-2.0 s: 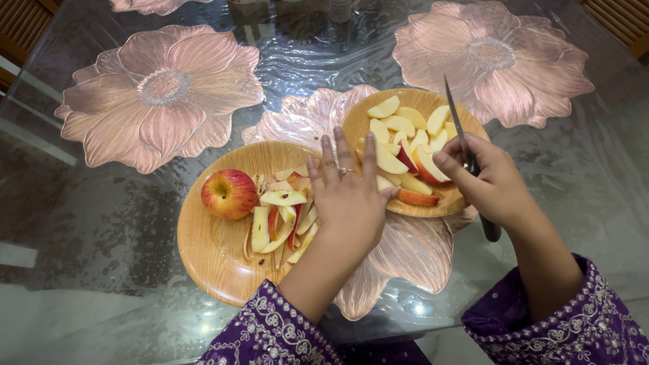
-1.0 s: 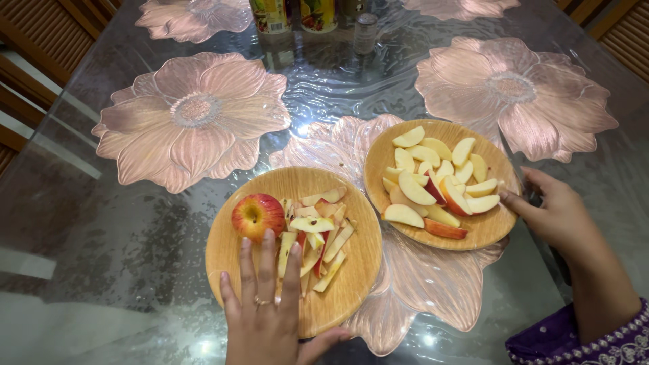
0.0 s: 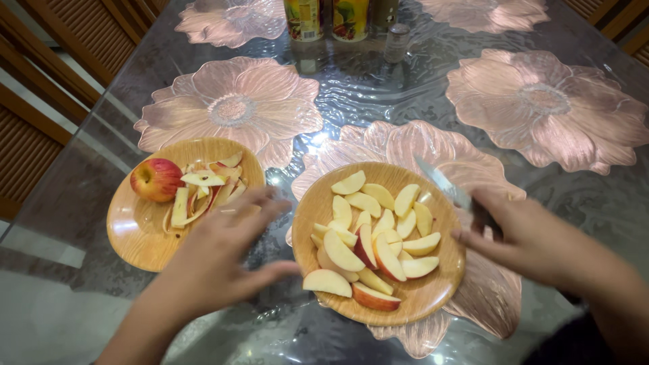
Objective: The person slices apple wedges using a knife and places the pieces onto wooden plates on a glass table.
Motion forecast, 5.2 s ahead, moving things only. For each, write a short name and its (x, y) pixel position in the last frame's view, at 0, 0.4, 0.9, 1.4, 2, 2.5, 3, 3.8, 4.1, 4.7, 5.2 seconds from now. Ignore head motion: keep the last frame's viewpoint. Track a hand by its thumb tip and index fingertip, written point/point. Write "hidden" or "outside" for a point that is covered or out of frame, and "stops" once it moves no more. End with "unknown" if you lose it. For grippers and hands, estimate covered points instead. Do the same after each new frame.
black-handled knife: (473, 207) (430, 164) (425, 169) (429, 221) (417, 228) (416, 215) (411, 204) (406, 237) (396, 228) (392, 234) (392, 241)
apple wedge: (343, 251) (343, 251) (388, 250) (389, 220) (388, 227) (388, 222) (397, 217) (401, 251) (403, 247) stops
left hand: (294, 276)/(282, 206) (381, 292)/(384, 238) (384, 271)/(386, 238) (390, 247)/(392, 215) (388, 251)/(394, 228) (388, 244)/(399, 219) (382, 224)/(404, 211) (393, 251)/(407, 228) (392, 241)/(409, 219) (393, 241)/(408, 220) (392, 250)/(404, 219)
right hand: (454, 237)/(471, 217) (429, 180)/(413, 164) (427, 189)/(417, 174) (416, 258)/(435, 236) (414, 252)/(430, 237) (409, 244)/(414, 225) (416, 226)/(421, 229) (415, 263)/(408, 247) (408, 295)/(406, 227) (400, 289)/(389, 240) (404, 287)/(402, 258)

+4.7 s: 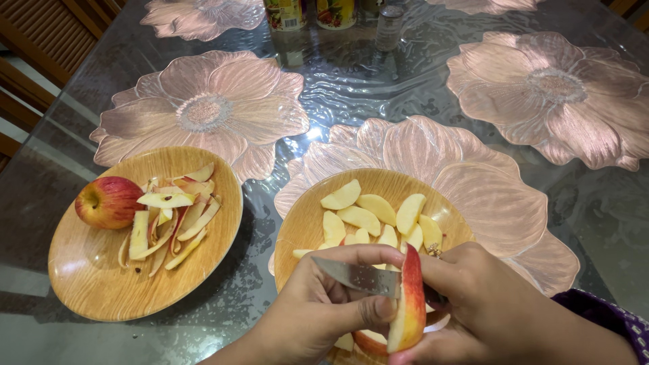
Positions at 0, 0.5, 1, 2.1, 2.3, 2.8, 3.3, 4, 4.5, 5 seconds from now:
black-handled knife: (387, 283) (387, 290) (381, 288) (437, 207) (450, 186) (450, 183) (439, 189) (434, 189) (434, 198) (442, 241)
apple wedge: (406, 306) (405, 298) (388, 267) (382, 236) (382, 236) (382, 236) (382, 236) (382, 236) (382, 236) hidden
apple wedge: hidden hidden hidden hidden hidden hidden (306, 243) (311, 240) (348, 218) (407, 267)
strip of apple peel: hidden hidden (402, 262) (364, 255) (364, 255) (363, 255) (149, 162) (153, 179) stops
left hand: (388, 302)/(407, 263) (387, 308)/(402, 258) (377, 290)/(379, 241) (344, 232)/(355, 209) (361, 231)/(359, 214) (377, 287)/(356, 249) (170, 180)/(156, 168) (307, 261)/(313, 233) (327, 234)/(333, 211) (375, 281)/(400, 245)
right hand: outside/(384, 290) (406, 362)/(401, 310) (400, 327)/(410, 278) (424, 231)/(457, 229) (426, 202)/(461, 207) (429, 199)/(460, 200) (423, 209)/(456, 212) (421, 221)/(439, 194) (419, 233)/(437, 221) (442, 286)/(422, 259)

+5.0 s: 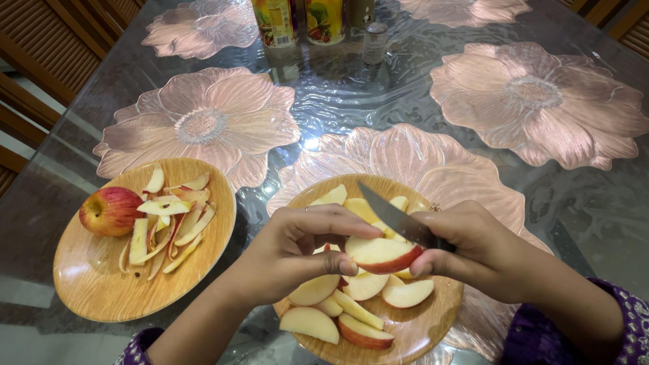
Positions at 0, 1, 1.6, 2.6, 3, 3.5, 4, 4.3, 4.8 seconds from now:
black-handled knife: (414, 229) (411, 202) (405, 204) (413, 196) (404, 206) (404, 203) (390, 218) (384, 220) (385, 212)
apple wedge: (383, 253) (387, 240) (382, 232) (388, 238) (387, 237) (389, 234) (389, 223) (387, 218) (386, 236)
left hand: (353, 267)/(376, 233) (363, 266)/(377, 228) (364, 259)/(378, 223) (365, 271)/(377, 226) (368, 266)/(381, 226) (374, 267)/(383, 224) (373, 256)/(375, 225) (375, 254)/(377, 228) (367, 250)/(369, 190)
right hand: (413, 269)/(398, 247) (401, 251)/(424, 222) (396, 251)/(415, 221) (399, 259)/(423, 216) (402, 250)/(422, 226) (395, 262)/(426, 225) (395, 250)/(416, 224) (392, 241)/(414, 225) (411, 218)/(422, 272)

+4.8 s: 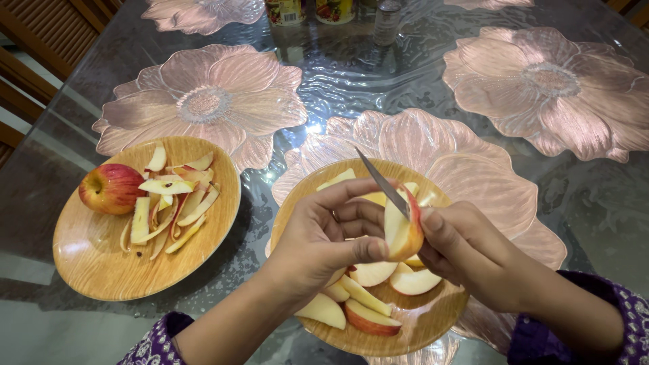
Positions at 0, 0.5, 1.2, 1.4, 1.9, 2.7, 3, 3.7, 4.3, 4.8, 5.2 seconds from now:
black-handled knife: (400, 203) (404, 227) (405, 238) (407, 230) (398, 245) (397, 240) (420, 216) (418, 189) (415, 188) (419, 221) (426, 231)
apple wedge: (402, 228) (403, 243) (400, 237) (398, 241) (392, 264) (382, 245) (346, 198) (339, 215) (339, 215) hidden hidden
apple wedge: (327, 278) (327, 278) (327, 278) (327, 278) (327, 278) (327, 278) (327, 278) (327, 278) (329, 250) (400, 251) (406, 251)
strip of apple peel: hidden hidden (414, 209) (423, 212) (409, 216) (405, 225) (332, 180) (236, 167) (166, 157) stops
left hand: (384, 242)/(385, 179) (394, 272)/(397, 220) (402, 264)/(396, 226) (396, 259)/(396, 230) (375, 230)/(384, 188) (377, 225)/(398, 214) (345, 185)/(346, 173) (196, 151)/(161, 138) (339, 272)/(321, 251) (389, 280)/(406, 228) (399, 281)/(399, 236)
right hand: (428, 210)/(435, 266) (404, 294)/(402, 257) (412, 273)/(411, 247) (401, 297)/(414, 216) (409, 297)/(406, 241) (403, 263)/(395, 239) (427, 256)/(436, 242) (428, 204)/(434, 213) (408, 224)/(424, 216) (420, 266)/(416, 242) (420, 271)/(436, 245)

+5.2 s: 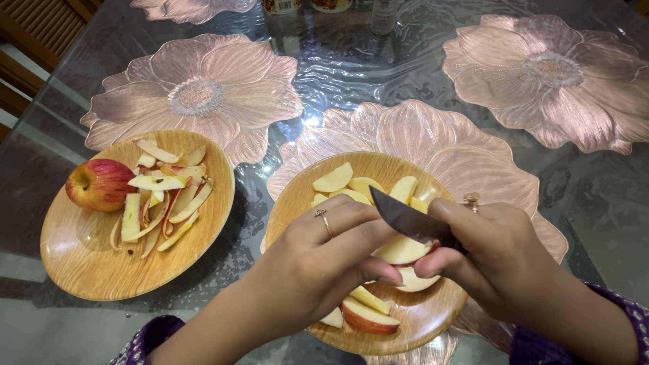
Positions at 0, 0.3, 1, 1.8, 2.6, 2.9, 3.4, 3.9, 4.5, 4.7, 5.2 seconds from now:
black-handled knife: (424, 227) (417, 229) (416, 203) (406, 223) (409, 226) (404, 217) (405, 227) (405, 229) (401, 232) (395, 244) (390, 252)
apple wedge: (404, 249) (401, 244) (406, 244) (399, 236) (400, 235) (399, 229) (407, 260) (407, 266) (406, 262) (401, 253) (385, 227)
left hand: (396, 279)/(397, 233) (397, 270)/(401, 227) (381, 251)/(406, 234) (379, 246)/(396, 240) (383, 240)/(397, 241) (384, 233)/(398, 212) (391, 269)/(399, 211) (391, 278)/(405, 227) (392, 275)/(407, 222) (391, 267)/(403, 218) (390, 258)/(390, 206)
right hand: (418, 268)/(435, 241) (410, 254)/(433, 232) (407, 272)/(425, 231) (402, 263)/(406, 216) (395, 273)/(406, 204) (400, 261)/(403, 210) (398, 324)/(392, 218) (394, 332)/(392, 228) (398, 324)/(388, 209) (393, 313)/(391, 239) (390, 289)/(402, 224)

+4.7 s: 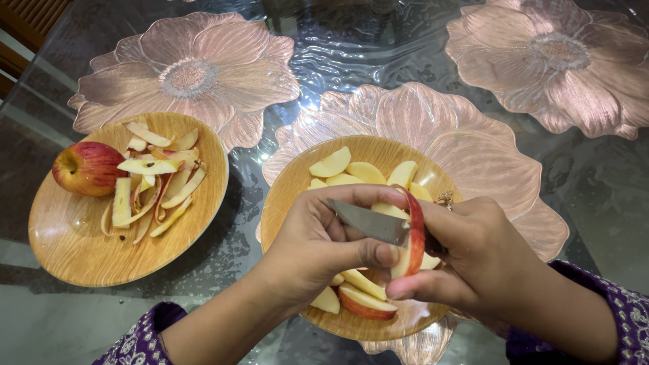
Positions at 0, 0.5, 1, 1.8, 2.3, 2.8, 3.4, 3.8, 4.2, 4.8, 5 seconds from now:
black-handled knife: (396, 230) (390, 238) (398, 238) (377, 251) (401, 203) (410, 172) (404, 171) (407, 182) (399, 207) (416, 218) (416, 227)
apple wedge: (403, 238) (386, 212) (385, 212) (351, 201) (331, 194) (331, 194) hidden hidden hidden hidden hidden
apple wedge with dark red skin: hidden hidden hidden hidden (335, 232) (335, 232) (359, 214) (378, 210) (377, 222) (390, 237) (391, 238)
strip of apple peel: (415, 225) (419, 217) (430, 211) (398, 235) (243, 179) (136, 139) stops
left hand: (392, 253)/(404, 203) (391, 243)/(391, 191) (384, 226)/(381, 198) (381, 244)/(395, 204) (128, 140)/(123, 143) (317, 258)/(331, 220) (342, 222)/(353, 199) (372, 228)/(370, 196) (372, 240)/(366, 194) (388, 271)/(380, 219) (393, 270)/(391, 217)
right hand: (393, 299)/(391, 225) (390, 275)/(403, 210) (395, 265)/(415, 202) (388, 279)/(415, 249) (387, 226)/(417, 214) (392, 197)/(423, 193) (386, 215)/(417, 188) (405, 215)/(414, 196) (405, 240)/(406, 227) (409, 260)/(417, 217) (411, 256)/(426, 226)

